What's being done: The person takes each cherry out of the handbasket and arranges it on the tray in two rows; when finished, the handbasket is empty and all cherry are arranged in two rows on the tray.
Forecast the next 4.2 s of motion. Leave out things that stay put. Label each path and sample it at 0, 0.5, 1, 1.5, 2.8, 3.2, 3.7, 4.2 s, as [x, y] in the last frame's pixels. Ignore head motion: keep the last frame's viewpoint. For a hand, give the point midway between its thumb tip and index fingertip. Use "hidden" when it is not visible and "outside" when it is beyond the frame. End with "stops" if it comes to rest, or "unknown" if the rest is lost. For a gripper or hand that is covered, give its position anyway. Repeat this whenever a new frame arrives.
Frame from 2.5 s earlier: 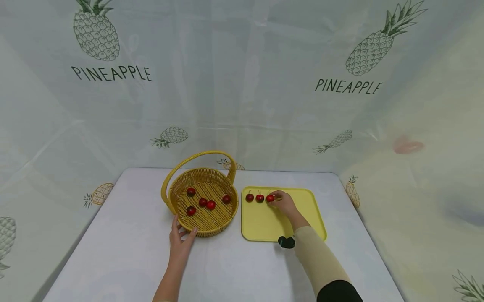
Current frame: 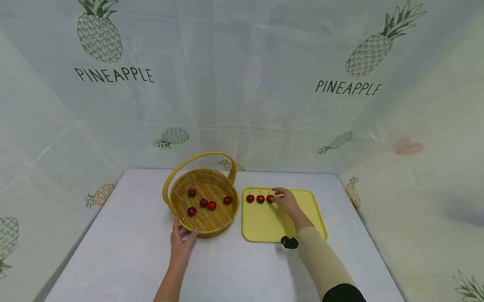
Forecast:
right hand: [273, 196] [258, 190] [238, 194] [220, 198] [208, 204] [208, 207] stops

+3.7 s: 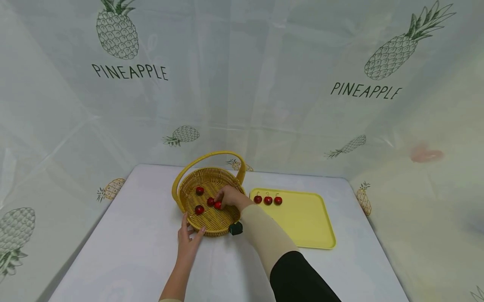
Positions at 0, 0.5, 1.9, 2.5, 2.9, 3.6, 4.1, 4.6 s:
red cherry: [218, 205] [218, 205] [224, 205] [236, 206] [247, 205] [265, 201] [274, 202] [283, 200]
right hand: [217, 208] [217, 210] [221, 209] [233, 210] [245, 211] [264, 206] [273, 205] [284, 203]

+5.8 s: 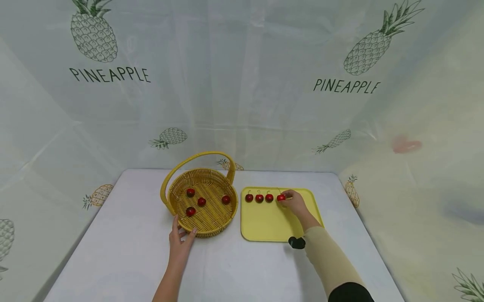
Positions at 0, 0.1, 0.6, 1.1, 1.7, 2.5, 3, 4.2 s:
right hand: [283, 200] [282, 200] [281, 200] [281, 199] [281, 199] [281, 199] [281, 199] [241, 192]

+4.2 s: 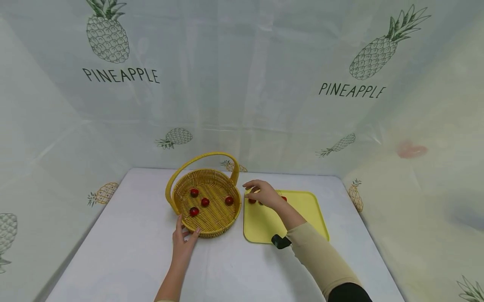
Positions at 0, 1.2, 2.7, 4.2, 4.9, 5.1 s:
red cherry: [194, 211] [194, 211] [193, 212] [199, 207] [215, 203] [220, 202]
right hand: [245, 193] [202, 201] [191, 212] [197, 211] [213, 207] [218, 205]

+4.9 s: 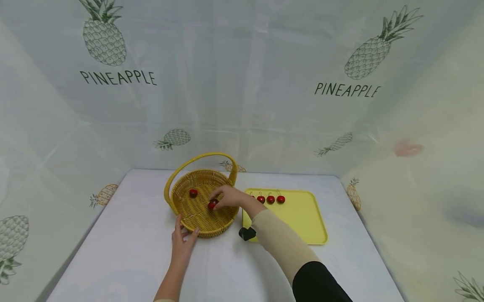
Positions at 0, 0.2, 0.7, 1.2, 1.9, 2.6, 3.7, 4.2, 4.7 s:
red cherry: [213, 204] [218, 203] [229, 199] [243, 199] [254, 204] [253, 213] stops
right hand: [211, 208] [216, 205] [228, 201] [242, 199] [253, 207] [252, 218] [250, 220] stops

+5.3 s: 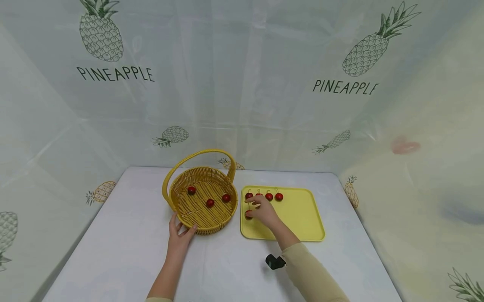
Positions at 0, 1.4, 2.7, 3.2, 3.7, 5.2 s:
red cherry: [210, 203] [210, 203] [207, 203] [208, 203] [208, 205] [229, 205]
right hand: [247, 210] [208, 204] [206, 206] [206, 207] [207, 209] [227, 209]

